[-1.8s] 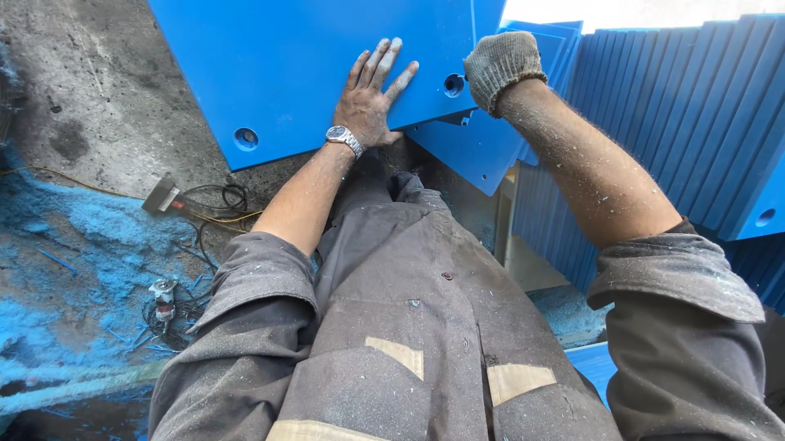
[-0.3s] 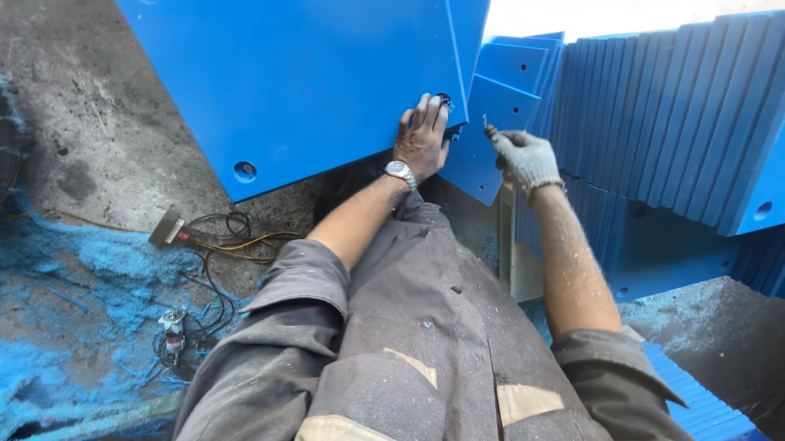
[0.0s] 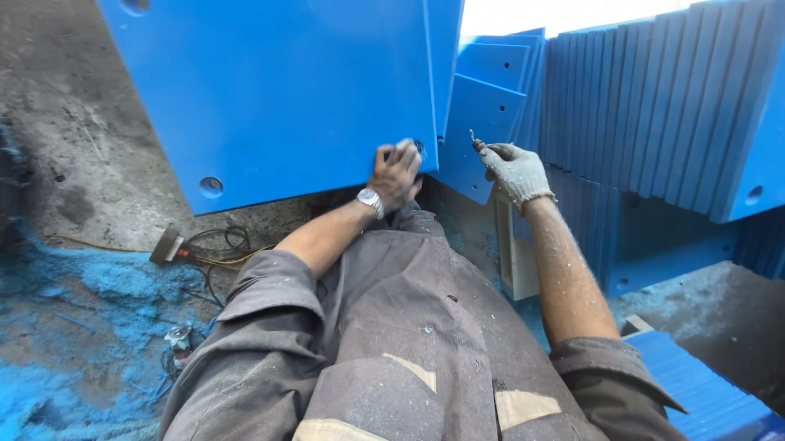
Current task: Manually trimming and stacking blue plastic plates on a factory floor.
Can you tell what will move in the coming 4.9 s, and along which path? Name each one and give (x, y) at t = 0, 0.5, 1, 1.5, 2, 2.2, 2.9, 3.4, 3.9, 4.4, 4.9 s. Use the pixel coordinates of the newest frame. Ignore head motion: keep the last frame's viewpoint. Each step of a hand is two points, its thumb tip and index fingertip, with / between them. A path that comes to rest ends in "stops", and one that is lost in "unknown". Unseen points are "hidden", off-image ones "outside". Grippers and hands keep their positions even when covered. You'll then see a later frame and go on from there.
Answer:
blue plastic plate with corner holes: (280, 76) (293, 80) (288, 86) (289, 85) (283, 81) (283, 75) (291, 84) (293, 83) (295, 82) (294, 77) (298, 90)
small hand deburring tool: (478, 145) (462, 85) (440, 40) (447, 73) (442, 43) (440, 30) (440, 41) (451, 53) (449, 36) (447, 36) (436, 96)
left hand: (418, 183)/(418, 157) (354, 211)/(368, 194) (397, 91)/(389, 49) (395, 89)/(385, 45) (394, 88)/(383, 43) (394, 87)/(383, 41) (400, 92)/(388, 48) (399, 92)/(389, 47) (400, 91)/(389, 49) (391, 94)/(382, 57) (270, 145)/(238, 162)
right hand: (479, 149)/(482, 147) (464, 97)/(469, 92) (446, 34)/(460, 25) (441, 68)/(464, 80) outside (442, 29)/(460, 35) (441, 30)/(462, 29) (452, 56)/(470, 57) (450, 27)/(479, 24) (454, 52)/(460, 25) (440, 112)/(443, 91)

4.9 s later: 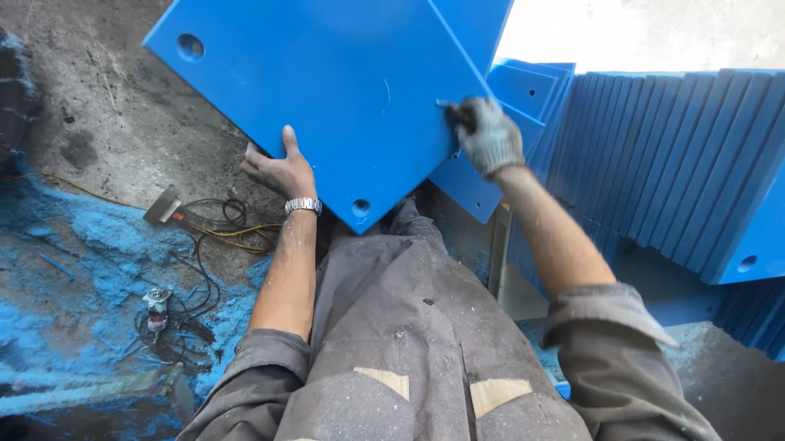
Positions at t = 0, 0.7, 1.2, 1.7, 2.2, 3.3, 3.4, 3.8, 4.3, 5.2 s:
blue plastic plate with corner holes: (325, 80) (382, 77) (373, 71) (372, 71) (370, 71) (370, 69) (372, 69) (373, 66) (373, 72) (480, 271)
small hand deburring tool: (456, 111) (372, 183) (523, 100) (519, 87) hidden (513, 87) (521, 90) (542, 104) (532, 79) (480, 352)
right hand: (458, 127)/(464, 108) (373, 201)/(369, 180) (524, 109)/(534, 105) (528, 93)/(534, 87) (501, 122)/(515, 123) (515, 87)/(535, 87) (520, 88)/(534, 91) (541, 105)/(546, 110) (505, 98)/(525, 98) (471, 352)/(463, 347)

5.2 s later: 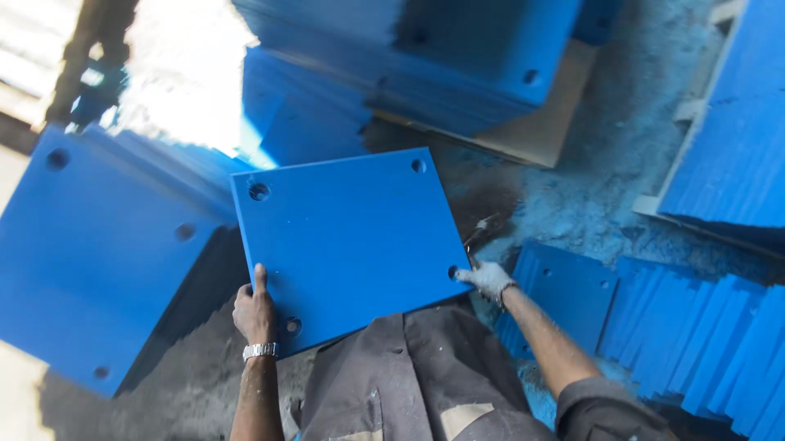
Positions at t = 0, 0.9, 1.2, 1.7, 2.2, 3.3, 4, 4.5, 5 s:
blue plastic plate with corner holes: (350, 243) (655, 186) (661, 96) (623, 8) outside outside stops
small hand deburring tool: (472, 258) hidden hidden hidden hidden hidden hidden (587, 198) (517, 227)
left hand: (259, 271)/(254, 289) (616, 135)/(576, 141) (623, 63)/(594, 81) outside outside (684, 3)/(671, 8) (663, 16)/(651, 19) (617, 129)/(603, 129) (382, 226)/(374, 230)
right hand: (455, 275)/(466, 271) (604, 297)/(582, 306) (604, 214)/(588, 226) (586, 115)/(575, 131) (552, 83)/(541, 97) (552, 39)/(547, 47) (542, 85)/(535, 92) (574, 194)/(573, 204) (513, 207)/(509, 211)

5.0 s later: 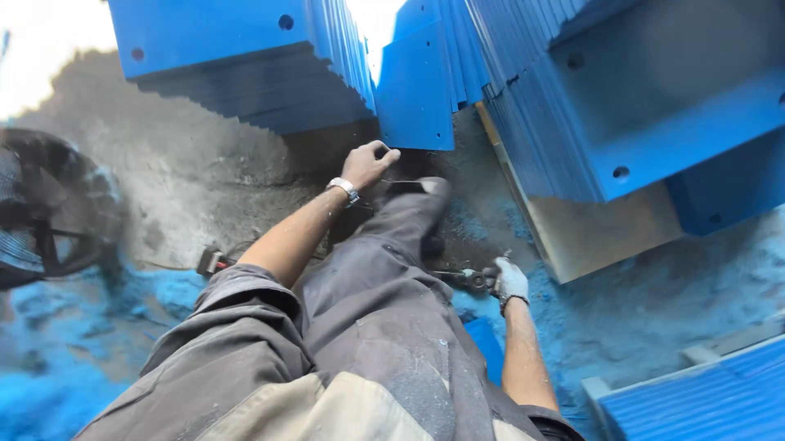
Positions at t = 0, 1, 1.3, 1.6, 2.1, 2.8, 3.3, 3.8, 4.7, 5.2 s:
blue plastic plate with corner holes: (206, 18) outside outside outside outside outside outside outside outside outside
small hand deburring tool: (486, 277) (275, 22) (268, 9) outside (272, 24) (260, 17) (300, 33) outside outside outside
left hand: (398, 154)/(389, 154) (264, 67)/(234, 0) (263, 59)/outside (263, 55)/outside (261, 62)/outside (263, 63)/outside (289, 54)/(272, 37) (249, 135)/(241, 117) (275, 65)/(239, 10) (277, 66)/(241, 11)
right hand: (499, 259)/(493, 261) (270, 22)/(282, 24) (272, 5)/(279, 4) outside (267, 22)/(280, 25) (253, 12)/(277, 23) (294, 29)/(312, 41) outside outside outside

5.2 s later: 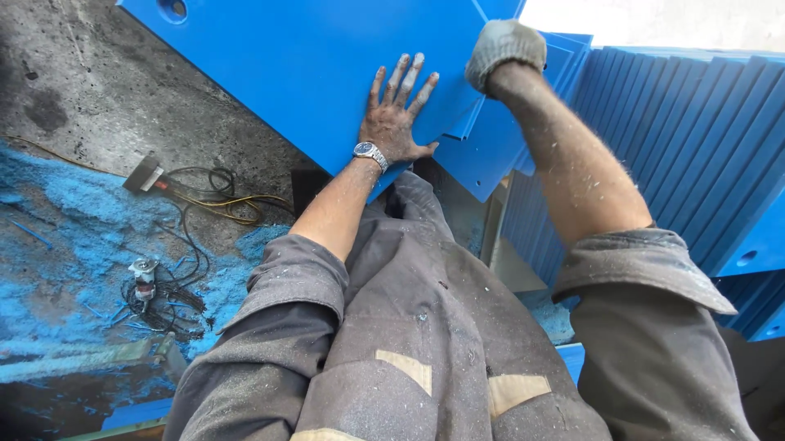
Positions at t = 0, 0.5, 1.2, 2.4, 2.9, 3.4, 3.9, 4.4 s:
blue plastic plate with corner holes: (325, 49) (327, 52) (334, 58) (337, 63) (336, 64) (394, 55) (411, 53) (403, 53)
small hand deburring tool: (496, 57) (495, 66) (493, 52) (494, 53) (454, 112) (342, 183) (540, 115) (539, 84)
left hand: (435, 146)/(437, 75) (436, 148)/(437, 76) (437, 145)/(439, 75) (440, 145)/(441, 76) (317, 120)/(262, 110) outside (447, 151)/(454, 87) (431, 146)/(462, 78)
right hand: (478, 58)/(494, 53) (493, 68)/(511, 75) (494, 51)/(513, 57) (492, 79)/(508, 75) (457, 121)/(463, 106) (335, 198)/(343, 178) (537, 124)/(545, 123) (544, 85)/(556, 85)

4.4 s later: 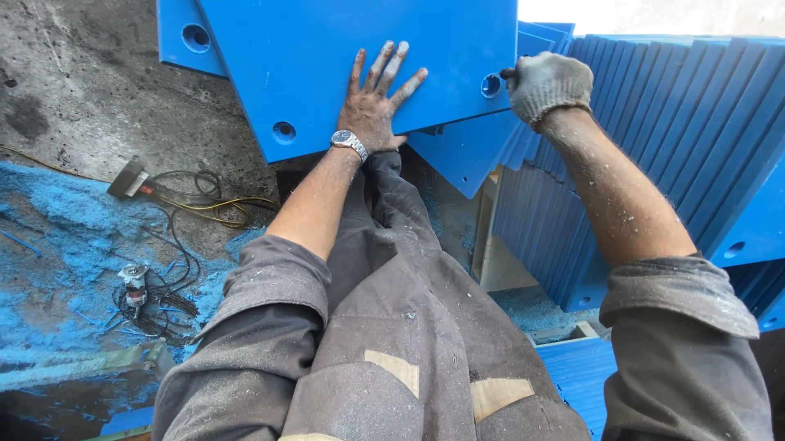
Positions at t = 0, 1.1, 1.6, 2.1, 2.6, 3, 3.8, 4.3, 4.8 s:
blue plastic plate with corner holes: (365, 47) (363, 47) (344, 32) (307, 24) (303, 19) (303, 20) (314, 13) (343, 57) (421, 197)
small hand deburring tool: (507, 75) (517, 86) (423, 150) (482, 63) (471, 46) (476, 24) (407, 159) (430, 187) (450, 298)
left hand: (402, 142)/(426, 70) (407, 138)/(428, 72) (342, 165)/(382, 106) (371, 89)/(349, 30) (376, 70)/(357, 18) (375, 71)/(357, 20) outside (203, 61)/(171, 59) (348, 122)/(333, 125)
right hand: (511, 75)/(523, 75) (506, 98)/(521, 108) (422, 160)/(431, 149) (479, 73)/(483, 70) (479, 63)/(490, 66) (475, 17)/(502, 22) (388, 161)/(397, 167) (405, 190)/(425, 188) (440, 300)/(443, 299)

